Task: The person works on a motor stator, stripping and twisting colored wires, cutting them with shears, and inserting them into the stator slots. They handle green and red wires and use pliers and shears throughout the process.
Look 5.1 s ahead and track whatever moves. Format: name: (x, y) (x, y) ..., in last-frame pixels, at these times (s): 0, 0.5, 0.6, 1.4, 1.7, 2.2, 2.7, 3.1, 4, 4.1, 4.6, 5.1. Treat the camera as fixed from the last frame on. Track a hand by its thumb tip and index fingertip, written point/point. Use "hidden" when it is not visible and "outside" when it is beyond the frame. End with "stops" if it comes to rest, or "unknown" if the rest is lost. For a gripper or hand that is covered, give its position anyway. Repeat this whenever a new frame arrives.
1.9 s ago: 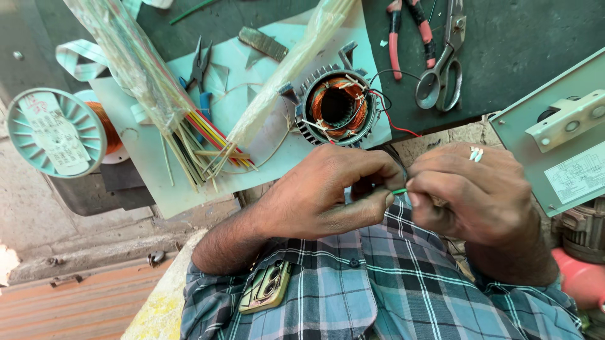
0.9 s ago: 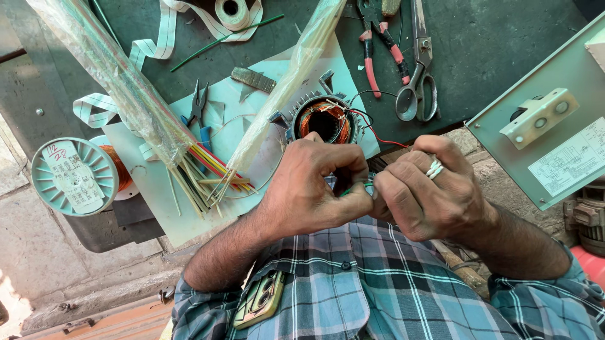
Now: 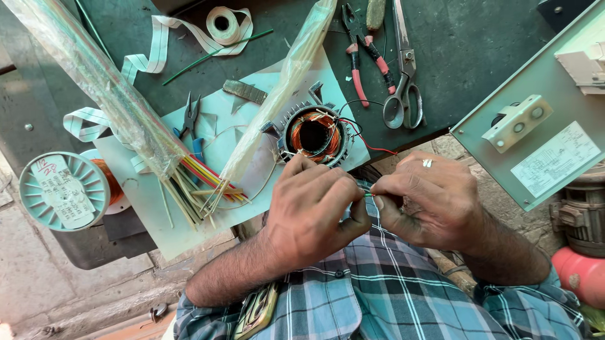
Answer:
red wire: hidden hidden (325, 204) hidden hidden hidden hidden (364, 194) (398, 157) (401, 159) (402, 162) (372, 158)
left hand: (355, 202)/(350, 201) (359, 210)/(356, 195) (359, 209)/(356, 196) (347, 193)/(339, 193) (342, 200)/(338, 195) (346, 195)/(338, 191) (350, 199)/(329, 194) (348, 201)/(341, 194) (341, 194)/(338, 180) (340, 192)/(336, 180) (336, 189)/(334, 180) (313, 180)/(319, 157)
right hand: (375, 194)/(379, 188) (372, 197)/(378, 192) (369, 198)/(377, 193) (353, 202)/(369, 186) (380, 185)/(377, 177) (356, 196)/(359, 183) (347, 205)/(362, 185) (370, 190)/(375, 175) (381, 191)/(388, 173) (382, 198)/(389, 178) (419, 245)/(424, 214) (373, 225)/(377, 192)

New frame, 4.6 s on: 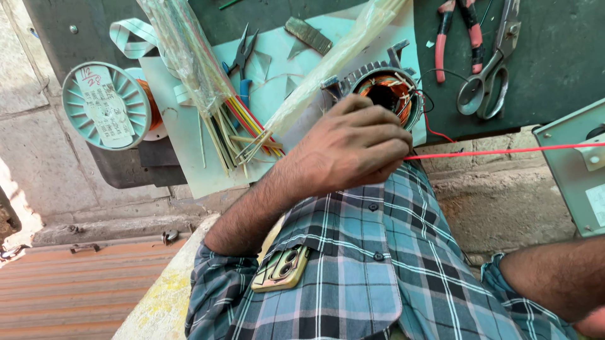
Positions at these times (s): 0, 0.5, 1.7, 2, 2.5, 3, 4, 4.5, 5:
red wire: (506, 151) (464, 137) (481, 91) (584, 99) (496, 103) (489, 109) (480, 80) (497, 40) (490, 50)
green sleeved wire: hidden (389, 159) (392, 146) (419, 147) (423, 127) (421, 129) (414, 121) (420, 110) (422, 111)
left hand: (400, 162)/(403, 151) (371, 145)/(389, 120) (384, 150)/(384, 138) (386, 147)/(385, 136) (369, 141)/(385, 131) (371, 143)/(385, 134) (373, 143)/(377, 137) (385, 152)/(385, 146) (380, 145)/(383, 142)
right hand: (497, 251)/(520, 220) (438, 212)/(457, 178) (400, 157)/(410, 151) (448, 158)/(456, 150) (482, 116)/(461, 115) (474, 127)/(459, 123) (447, 111)/(450, 96) (444, 87)/(444, 77) (447, 92)/(446, 77)

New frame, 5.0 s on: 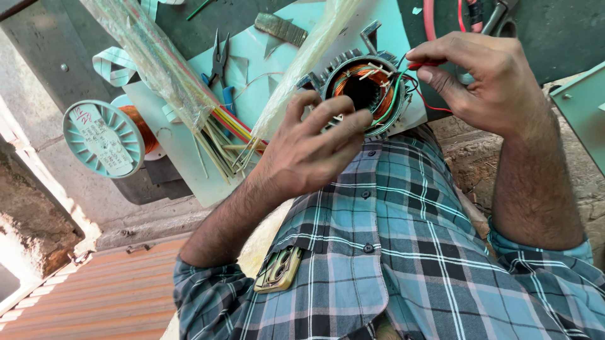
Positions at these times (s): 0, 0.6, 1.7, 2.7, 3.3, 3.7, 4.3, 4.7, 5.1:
red wire: (460, 19) (470, 35) (503, 42) (490, 20) (475, 92) (483, 86) (493, 95) stops
green sleeved wire: (394, 99) (389, 129) (404, 134) (392, 115) (388, 136) (402, 116) (393, 128) stops
left hand: (355, 142)/(357, 138) (356, 137)/(358, 127) (352, 140)/(369, 128) (347, 142)/(355, 139) (327, 196)/(325, 199) outside outside outside outside
right hand: (420, 73)/(416, 57) (411, 142)/(406, 117) (441, 148)/(434, 132) (422, 102)/(426, 88) (523, 59)/(527, 34) (482, 70)/(482, 57) (483, 159)/(493, 152) (511, 177)/(521, 169) (568, 233)/(579, 194)

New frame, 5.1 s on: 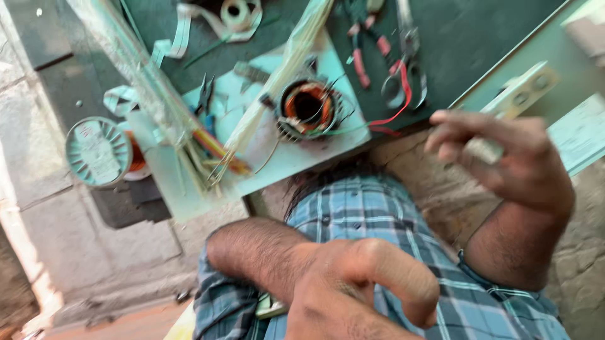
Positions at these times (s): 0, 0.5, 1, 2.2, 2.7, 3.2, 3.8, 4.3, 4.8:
left hand: outside/(433, 337) (474, 332)/(471, 332) (443, 308)/(449, 315) (162, 255)/(152, 245) (143, 206)/(136, 190) (219, 175)/(217, 162) (255, 161)/(255, 152) (286, 159)/(285, 150) (288, 157)/(287, 148)
right hand: (446, 153)/(440, 118) (553, 107)/outside (569, 105)/outside unknown

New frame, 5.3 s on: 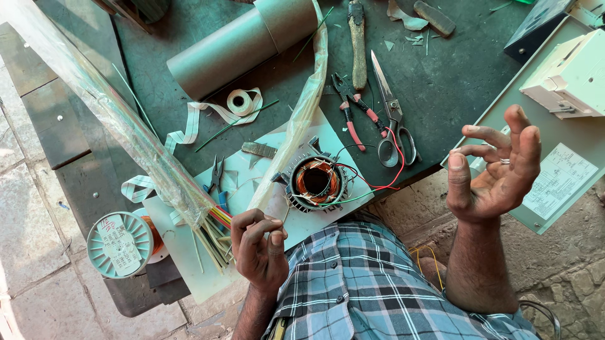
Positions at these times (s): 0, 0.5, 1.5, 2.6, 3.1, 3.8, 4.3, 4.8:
right hand: (459, 152)/(537, 128) (456, 150)/(530, 124) (449, 150)/(516, 123) (448, 150)/(513, 121) (446, 149)/(509, 119) (422, 146)/(493, 121) (421, 147)/(486, 115) (426, 145)/(494, 114)

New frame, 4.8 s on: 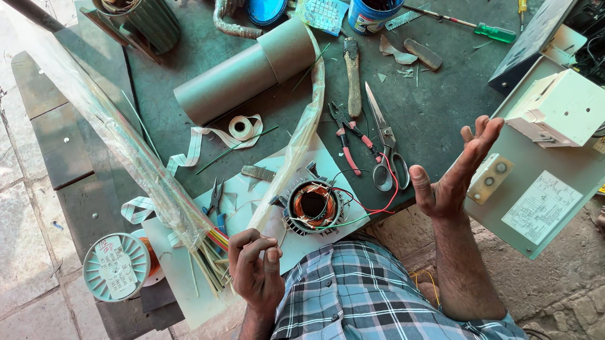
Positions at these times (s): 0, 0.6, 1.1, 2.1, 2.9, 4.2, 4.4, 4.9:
left hand: (273, 246)/(271, 239) (272, 246)/(271, 239) (272, 246)/(271, 239) (273, 246)/(272, 239) (272, 247)/(271, 240) (265, 245)/(263, 237) (260, 242)/(258, 234) (265, 236)/(263, 230)

